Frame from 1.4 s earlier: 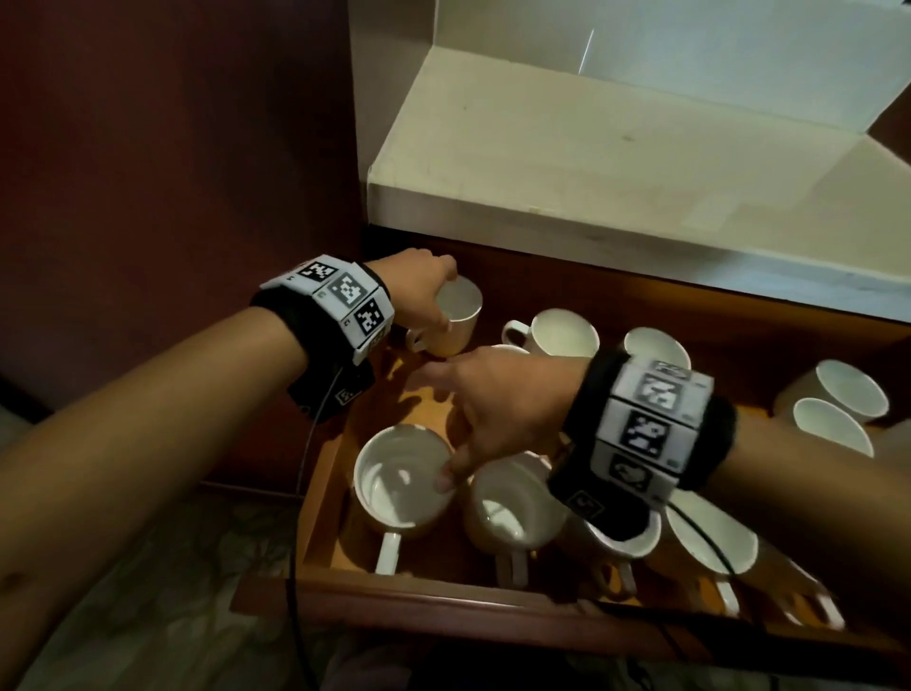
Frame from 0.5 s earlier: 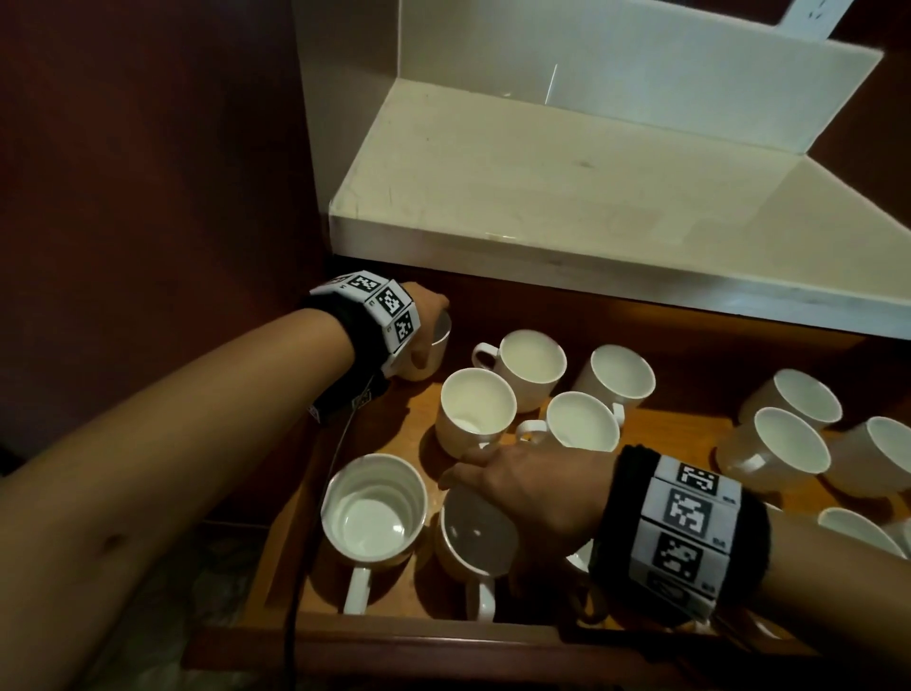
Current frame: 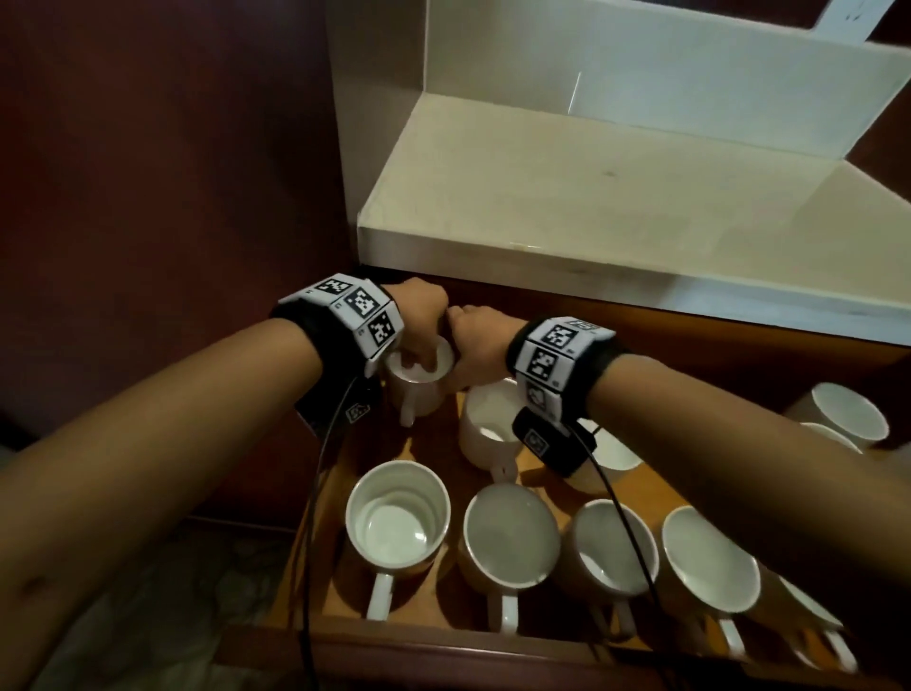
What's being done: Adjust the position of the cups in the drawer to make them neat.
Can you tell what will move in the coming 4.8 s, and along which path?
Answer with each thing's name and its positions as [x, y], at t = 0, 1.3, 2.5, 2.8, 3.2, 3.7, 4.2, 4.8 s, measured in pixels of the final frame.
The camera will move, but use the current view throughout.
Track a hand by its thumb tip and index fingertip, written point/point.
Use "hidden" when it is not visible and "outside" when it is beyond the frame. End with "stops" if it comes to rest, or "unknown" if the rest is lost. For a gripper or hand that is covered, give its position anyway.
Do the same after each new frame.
white cup: [419, 376] [429, 391] stops
white cup: [492, 420] [487, 418] [560, 420] [544, 428] [541, 428] [572, 427] [617, 420] [617, 420]
white cup: [604, 453] [604, 453] [604, 453] [604, 453] [604, 453] [604, 453] [664, 433] [672, 438]
left hand: [430, 370]/[423, 348] [477, 420]/[481, 371] [511, 464]/[487, 428] [498, 498]/[468, 490] [494, 496]/[465, 490] [526, 454]/[485, 447] [586, 420]/[587, 395] [600, 474]/[580, 452]
right hand: [435, 390]/[446, 329] [520, 456]/[486, 381] [532, 457]/[513, 369] [517, 468]/[486, 377] [517, 466]/[487, 382] [554, 417]/[546, 360] [594, 461]/[609, 418] [608, 466]/[572, 397]

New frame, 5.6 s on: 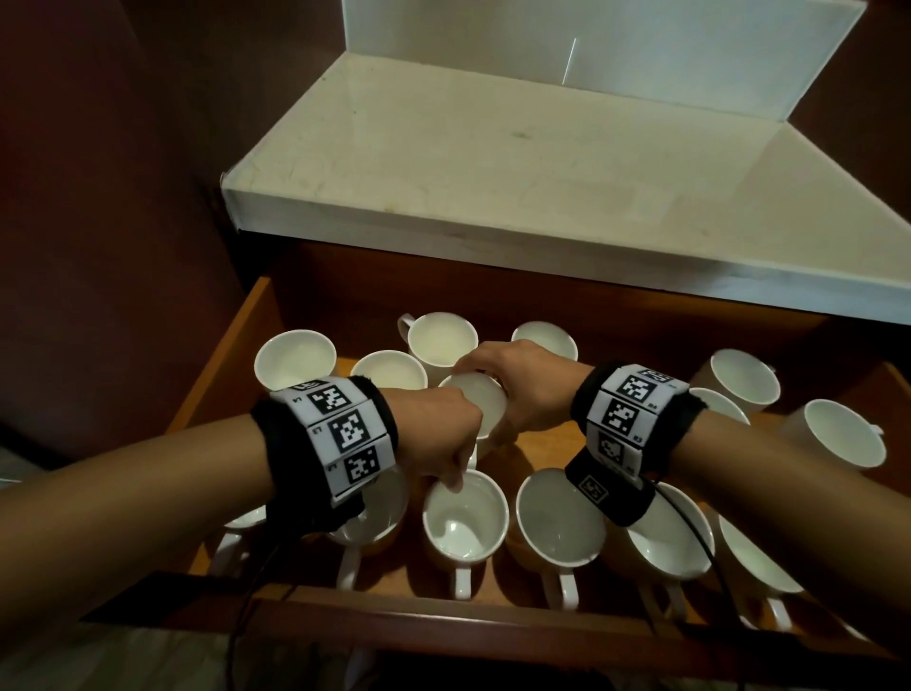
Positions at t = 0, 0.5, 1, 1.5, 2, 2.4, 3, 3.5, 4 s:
white cup: [477, 407] [478, 410] [477, 409] [473, 422] [473, 428] [473, 428] [468, 419] stops
white cup: [544, 342] [544, 342] [544, 342] [532, 363] [547, 403] [545, 414] [541, 415] [553, 416] [553, 416]
left hand: [469, 476]/[457, 475] [475, 474]/[468, 471] [470, 473]/[458, 469] [494, 420]/[474, 415] [530, 414]/[521, 372] [531, 431]/[517, 393] [501, 401]/[503, 373] [471, 471]/[439, 455] [467, 474]/[442, 469]
right hand: [482, 444]/[455, 372] [480, 452]/[452, 378] [479, 452]/[452, 376] [528, 389]/[519, 314] [566, 436]/[533, 365] [562, 451]/[529, 374] [560, 450]/[526, 374] [498, 456]/[501, 420] [477, 483]/[504, 480]

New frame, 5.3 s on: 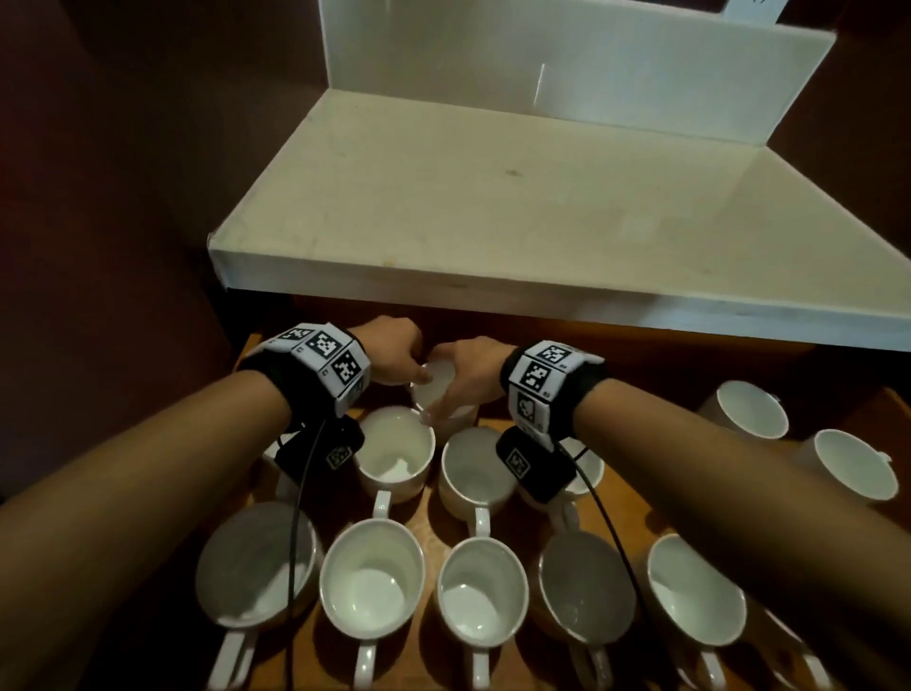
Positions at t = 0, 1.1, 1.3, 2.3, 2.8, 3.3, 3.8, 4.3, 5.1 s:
white cup: [443, 393] [664, 418] [687, 433] [735, 477] [741, 490] [756, 501] [798, 510] [827, 533] outside
left hand: [431, 376]/[417, 361] [651, 427]/[611, 393] [670, 435]/[633, 387] [647, 486]/[624, 429] [650, 506]/[630, 450] [653, 511]/[635, 453] [658, 516]/[638, 450] [672, 470]/[673, 414] [698, 442]/[688, 433]
right hand: [422, 418]/[426, 363] [628, 373]/[658, 399] [663, 426]/[678, 428] [666, 491]/[644, 426] [679, 507]/[664, 451] [679, 516]/[660, 446] [757, 494]/[689, 417] [754, 519]/[686, 434] [760, 516]/[704, 436]

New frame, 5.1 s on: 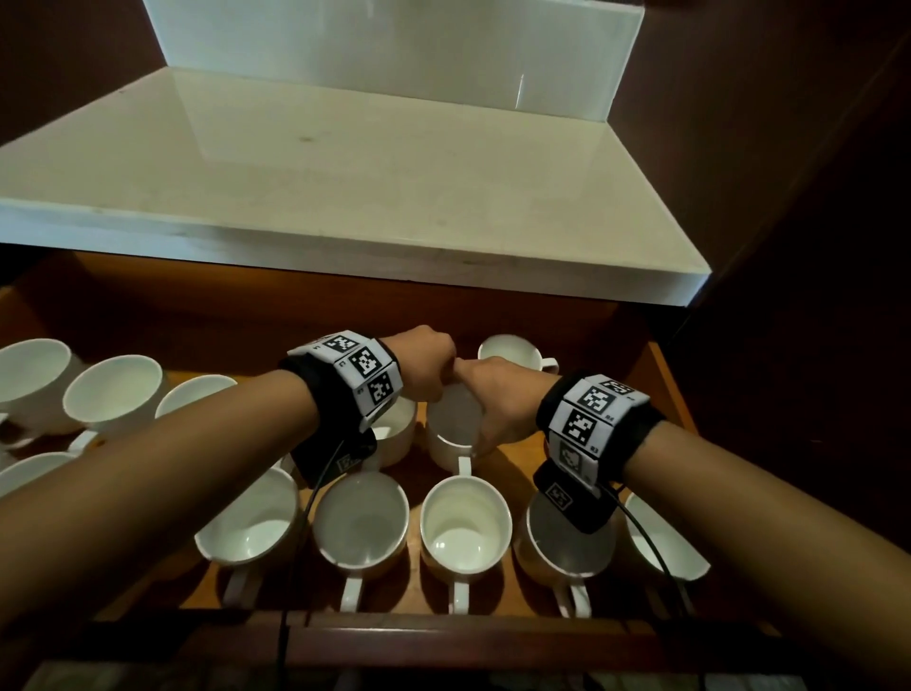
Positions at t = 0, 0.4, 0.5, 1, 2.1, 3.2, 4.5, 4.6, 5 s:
white cup: [454, 425] [462, 423] [486, 436] stops
white cup: [510, 355] [510, 355] [510, 355] [525, 375] [555, 405] [560, 433] stops
white cup: [582, 404] [582, 404] [582, 404] [582, 404] [620, 416] [629, 439] [634, 413] stops
left hand: [434, 389]/[437, 383] [432, 389]/[435, 384] [436, 387]/[441, 378] [526, 406]/[505, 358] [549, 442]/[550, 380] [554, 465]/[554, 401] [538, 456]/[550, 396] stops
right hand: [472, 456]/[448, 385] [469, 450]/[446, 381] [480, 423]/[452, 362] [519, 403]/[528, 345] [613, 444]/[594, 384] [609, 451]/[616, 413] [569, 496]/[585, 499] [570, 494]/[584, 495] [569, 493]/[579, 492]

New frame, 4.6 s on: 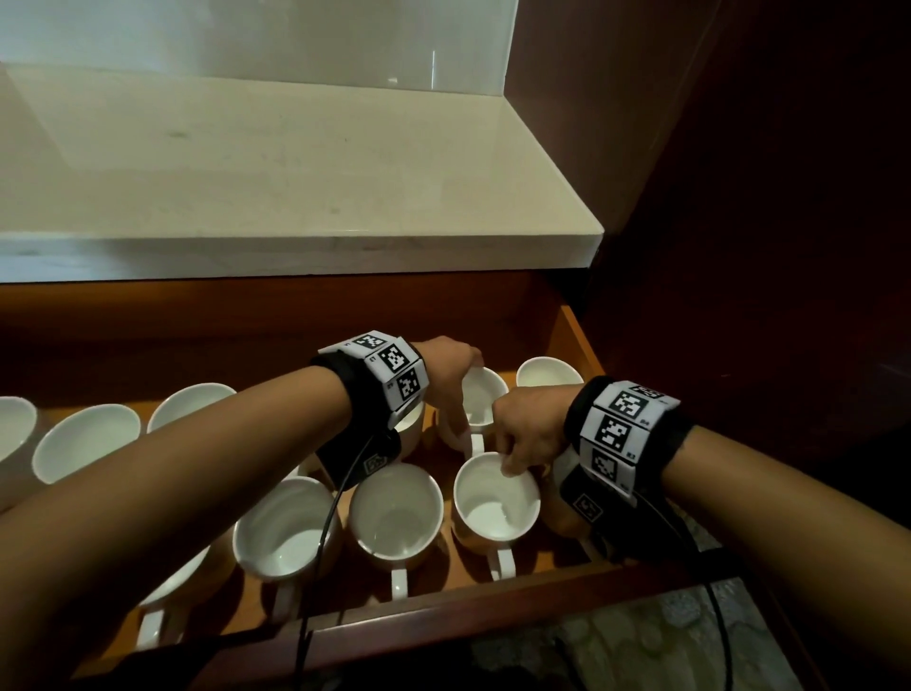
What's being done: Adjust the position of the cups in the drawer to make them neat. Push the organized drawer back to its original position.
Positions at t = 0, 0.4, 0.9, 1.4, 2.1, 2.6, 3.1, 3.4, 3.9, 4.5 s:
white cup: [477, 403] [474, 402] [474, 404] [301, 551] [301, 551] [301, 551] [301, 551] [301, 551] hidden hidden
wooden drawer: [216, 470] [216, 470] [216, 470] [216, 470] [216, 470] [254, 472] [270, 412] [284, 370] [285, 348] [293, 335]
left hand: [465, 431]/[474, 372] [468, 437]/[471, 374] [470, 429]/[475, 353] [378, 350]/[361, 310] [203, 446]/[187, 361] outside/[152, 487] [144, 551]/[150, 330] [185, 430]/[171, 246] [234, 350]/[190, 225] [239, 323]/[189, 226]
right hand: [500, 463]/[515, 461] [499, 462]/[510, 459] [485, 454]/[496, 454] [471, 372]/[464, 376] [226, 452]/[241, 395] outside/[190, 463] [248, 543]/[250, 332] [263, 433]/[256, 254] [263, 329]/[281, 222] [269, 304]/[289, 220]

